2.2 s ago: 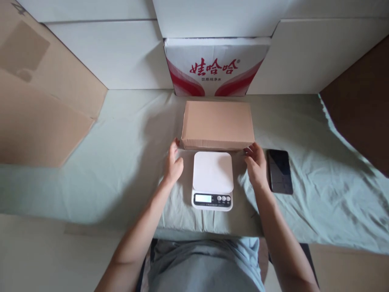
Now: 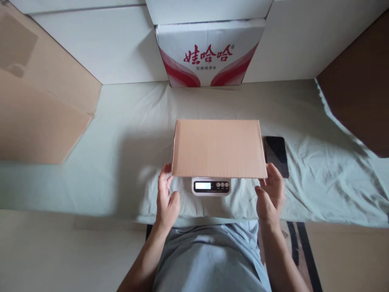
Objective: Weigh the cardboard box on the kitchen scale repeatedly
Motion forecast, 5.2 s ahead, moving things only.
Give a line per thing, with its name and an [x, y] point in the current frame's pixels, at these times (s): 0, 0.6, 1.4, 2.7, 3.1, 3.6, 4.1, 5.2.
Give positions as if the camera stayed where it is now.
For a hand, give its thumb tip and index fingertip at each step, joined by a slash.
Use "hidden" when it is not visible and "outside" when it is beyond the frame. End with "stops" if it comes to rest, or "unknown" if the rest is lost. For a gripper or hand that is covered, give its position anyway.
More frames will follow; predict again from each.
brown cardboard box: [219, 148] [219, 148] [218, 107] [214, 115] [222, 108] [217, 148] [217, 148] [222, 141]
left hand: [177, 190]/[167, 167] [177, 192]/[167, 166] [186, 147]/[183, 122] [182, 149]/[179, 127] [180, 158]/[174, 131] [179, 189]/[175, 170] [173, 185]/[162, 162] [181, 178]/[176, 156]
right hand: [257, 185]/[271, 166] [255, 188]/[268, 167] [238, 144]/[252, 119] [239, 145]/[246, 129] [251, 152]/[259, 134] [247, 186]/[253, 170] [255, 182]/[266, 165] [246, 177]/[253, 161]

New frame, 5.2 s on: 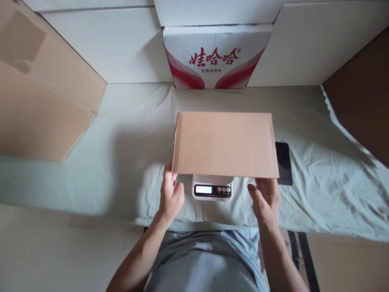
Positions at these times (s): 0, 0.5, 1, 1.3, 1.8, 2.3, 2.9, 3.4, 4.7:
brown cardboard box: [225, 144] [218, 109] [218, 116] [218, 116] [219, 115] [229, 112] [220, 152] [220, 152] [227, 104]
left hand: [182, 181]/[177, 158] [187, 149]/[186, 130] [184, 150]/[182, 131] [179, 157]/[181, 140] [181, 148]/[183, 130] [182, 159]/[178, 132] [180, 191]/[173, 166] [176, 193]/[166, 169] [192, 140]/[179, 115]
right hand: [249, 183]/[256, 166] [237, 146]/[244, 127] [240, 153]/[247, 131] [241, 157]/[250, 138] [242, 151]/[250, 132] [251, 162]/[265, 140] [243, 194]/[254, 177] [250, 193]/[266, 173] [251, 152]/[268, 124]

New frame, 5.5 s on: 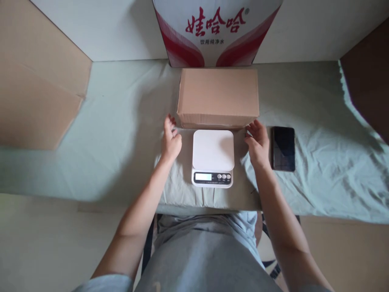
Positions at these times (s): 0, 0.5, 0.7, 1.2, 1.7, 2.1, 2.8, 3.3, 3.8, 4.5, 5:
brown cardboard box: [219, 97] [219, 97] [219, 96] [225, 120] [221, 132] [221, 132] [221, 132] [233, 78] [219, 96] [218, 99] [221, 92]
left hand: [181, 133]/[170, 114] [182, 134]/[176, 113] [186, 130]/[186, 111] [181, 171]/[178, 147] [180, 177]/[180, 158] [176, 178]/[163, 150] [177, 177]/[164, 150] [187, 142]/[169, 106] [189, 131]/[179, 107] [181, 142]/[176, 122] [186, 133]/[181, 110]
right hand: [243, 136]/[253, 121] [244, 136]/[255, 117] [242, 132]/[250, 111] [254, 176]/[267, 153] [247, 181]/[260, 159] [257, 179]/[275, 158] [257, 180]/[274, 157] [257, 147]/[279, 118] [240, 136]/[251, 113] [244, 144]/[253, 126] [245, 135]/[253, 111]

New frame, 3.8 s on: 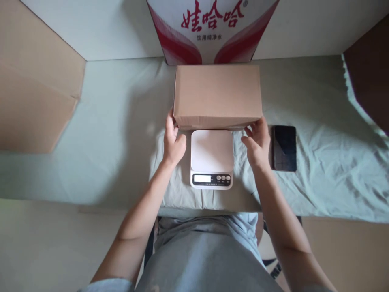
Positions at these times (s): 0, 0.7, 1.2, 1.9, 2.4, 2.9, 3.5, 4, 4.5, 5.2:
brown cardboard box: [218, 95] [216, 98] [219, 91] [221, 135] [220, 136] [220, 136] [229, 110] [218, 91] [217, 97] [222, 85]
left hand: [187, 132]/[176, 107] [179, 143]/[174, 122] [183, 134]/[178, 111] [180, 184]/[174, 157] [176, 182]/[163, 155] [171, 178]/[155, 153] [181, 169]/[160, 136] [185, 125]/[174, 105] [182, 137]/[177, 118] [184, 131]/[178, 105]
right hand: [240, 136]/[251, 113] [244, 144]/[253, 125] [244, 135]/[253, 110] [250, 186]/[264, 163] [255, 183]/[277, 160] [259, 183]/[280, 161] [259, 177]/[285, 143] [242, 135]/[259, 105] [240, 139]/[251, 117] [245, 129]/[259, 104]

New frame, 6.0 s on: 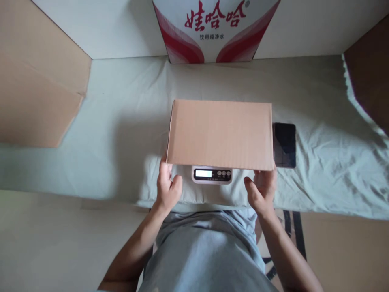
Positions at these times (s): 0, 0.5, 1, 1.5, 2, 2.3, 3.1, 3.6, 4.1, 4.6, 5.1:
brown cardboard box: [221, 134] [221, 135] [221, 135] [234, 113] [221, 88] [219, 93] [219, 93] [227, 78] [224, 126] [222, 132] [222, 131]
left hand: [179, 174]/[170, 147] [171, 174]/[158, 150] [173, 174]/[165, 150] [186, 167]/[167, 133] [187, 125]/[176, 101] [185, 132]/[178, 108] [180, 136]/[173, 114] [184, 131]/[171, 103] [178, 171]/[168, 144] [177, 174]/[166, 146] [170, 172]/[157, 149]
right hand: [243, 178]/[265, 155] [258, 178]/[278, 154] [252, 176]/[267, 153] [259, 172]/[288, 139] [242, 130]/[258, 100] [242, 132]/[253, 109] [247, 137]/[258, 118] [253, 137]/[259, 120] [254, 175]/[263, 152] [256, 178]/[271, 151] [259, 177]/[275, 154]

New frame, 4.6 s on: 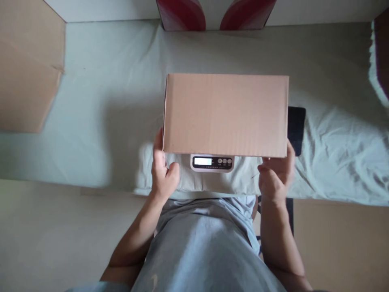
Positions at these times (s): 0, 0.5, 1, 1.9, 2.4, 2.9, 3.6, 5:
brown cardboard box: [226, 114] [226, 114] [226, 114] [227, 55] [223, 68] [224, 68] [249, 55] [225, 113]
left hand: [175, 162]/[162, 131] [167, 160]/[151, 134] [169, 162]/[154, 134] [187, 98]/[169, 68] [180, 114]/[172, 91] [180, 122]/[175, 97] [175, 139]/[173, 107] [168, 162]/[151, 135]
right hand: [262, 166]/[281, 137] [265, 166]/[285, 140] [264, 167]/[285, 140] [251, 108]/[259, 89] [246, 120]/[258, 94] [243, 125]/[255, 96] [260, 141]/[287, 110] [257, 166]/[282, 143]

